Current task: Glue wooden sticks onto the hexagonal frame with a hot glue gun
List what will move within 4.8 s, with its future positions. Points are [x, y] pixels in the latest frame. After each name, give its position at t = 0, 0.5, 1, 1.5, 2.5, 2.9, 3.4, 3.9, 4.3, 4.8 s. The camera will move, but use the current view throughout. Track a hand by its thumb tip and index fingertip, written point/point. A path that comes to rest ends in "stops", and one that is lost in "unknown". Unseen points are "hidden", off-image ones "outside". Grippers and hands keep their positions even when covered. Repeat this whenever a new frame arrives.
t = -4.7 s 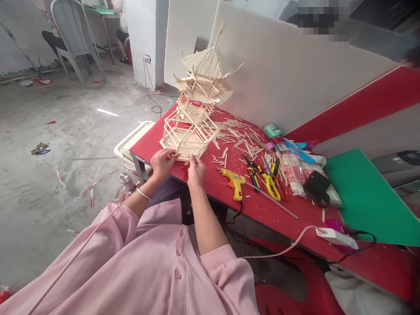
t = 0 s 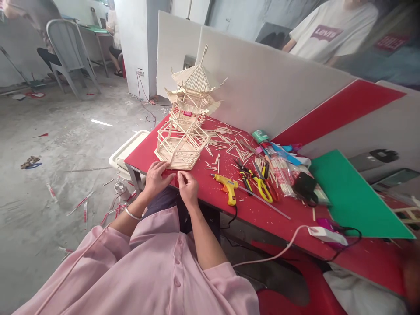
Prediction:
left hand: [174, 173]/[172, 165] [162, 166]/[159, 156] [173, 169]/[173, 168] [174, 169]/[174, 169] [174, 166]/[171, 167] [176, 169]/[174, 170] [174, 168]/[175, 167] [172, 170]/[174, 170] [199, 181]/[202, 182] [177, 173]/[176, 174]
right hand: [180, 173]/[177, 172] [190, 181]/[186, 179] [202, 178]/[199, 177] [199, 175]/[196, 174] [197, 175]/[198, 168] [200, 176]/[198, 172] [204, 174]/[201, 172] [228, 179]/[227, 179] [227, 171]/[224, 169] [226, 165]/[225, 164]

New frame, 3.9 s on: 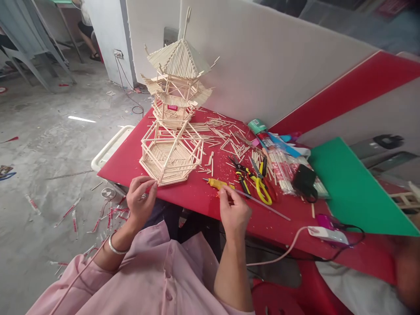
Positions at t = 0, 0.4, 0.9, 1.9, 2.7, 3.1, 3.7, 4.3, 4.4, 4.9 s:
short wooden stick: hidden hidden [218, 159] [172, 183] [171, 182] stops
left hand: [155, 184]/[157, 184] [188, 196]/[191, 198] [162, 186]/[161, 187] [168, 186]/[165, 178] [164, 180]/[165, 179] stops
right hand: [223, 189]/[221, 186] [221, 176]/[217, 173] [220, 167]/[219, 165] [174, 177]/[175, 183] [174, 175]/[177, 180] stops

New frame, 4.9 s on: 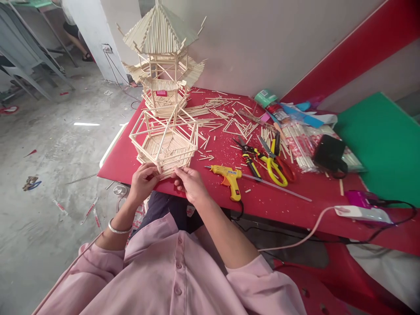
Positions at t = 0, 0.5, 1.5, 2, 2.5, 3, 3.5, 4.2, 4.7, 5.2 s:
short wooden stick: [167, 174] [169, 175] [183, 190] [181, 191] [172, 183] [175, 180] [180, 182] [182, 181] [184, 178] [186, 178]
left hand: [162, 174]/[162, 172] [163, 175]/[163, 172] [151, 169]/[152, 169] [144, 172]/[146, 170] [143, 169]/[144, 171] [150, 170]/[152, 169] [167, 175]/[169, 174] [165, 175]/[168, 177] [166, 175]/[167, 178] [168, 178]/[167, 181]
right hand: [172, 166]/[175, 172] [172, 167]/[174, 173] [182, 189]/[177, 188] [180, 189]/[175, 187] [171, 188]/[167, 185] [175, 185]/[170, 179] [181, 185]/[181, 186] [187, 183]/[185, 184] [185, 184]/[183, 181] [188, 181]/[187, 180]

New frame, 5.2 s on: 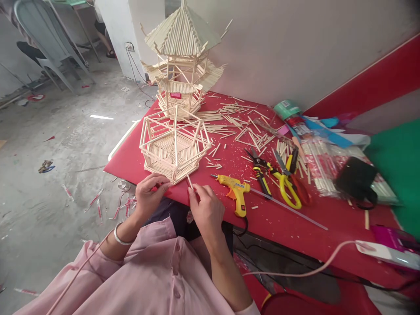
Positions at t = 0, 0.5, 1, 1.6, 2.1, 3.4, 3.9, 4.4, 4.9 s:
yellow and red handled scissors: [289, 184] [289, 184] [291, 181] [221, 218] [216, 222] [214, 225] [213, 225] [212, 224] [216, 223]
short wooden stick: [190, 183] [203, 181] stops
left hand: [172, 182]/[170, 185] [191, 194]/[194, 196] [204, 193]/[199, 197] [192, 202]/[187, 202] [189, 202]/[186, 202] [186, 212]/[182, 208] [185, 212]/[181, 207] [183, 210]/[180, 206] [190, 212]/[191, 206]
right hand: [191, 187]/[191, 185] [254, 176]/[252, 172] [285, 180]/[304, 174] [216, 218]/[217, 195] [208, 237]/[210, 200] [207, 242]/[205, 203] [205, 237]/[204, 204] [204, 235]/[206, 203] [211, 229]/[214, 201]

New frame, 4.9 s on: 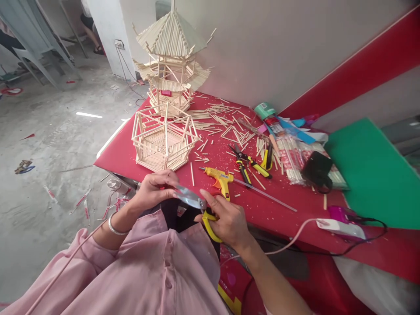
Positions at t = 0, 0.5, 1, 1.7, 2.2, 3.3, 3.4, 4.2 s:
yellow and red handled scissors: [203, 208] [282, 175] [277, 177] stops
short wooden stick: [192, 174] [192, 174] [192, 174] [178, 171] [165, 170] [164, 168] stops
left hand: [180, 195]/[181, 191] [181, 189]/[181, 191] [166, 171]/[161, 167] [161, 170]/[159, 171] [162, 173]/[161, 170] [159, 168]/[159, 169] stops
right hand: [199, 213]/[202, 189] [279, 174]/[291, 172] [238, 176]/[238, 173] [173, 176]/[172, 182] [165, 167]/[167, 171] [164, 161]/[167, 167] stops

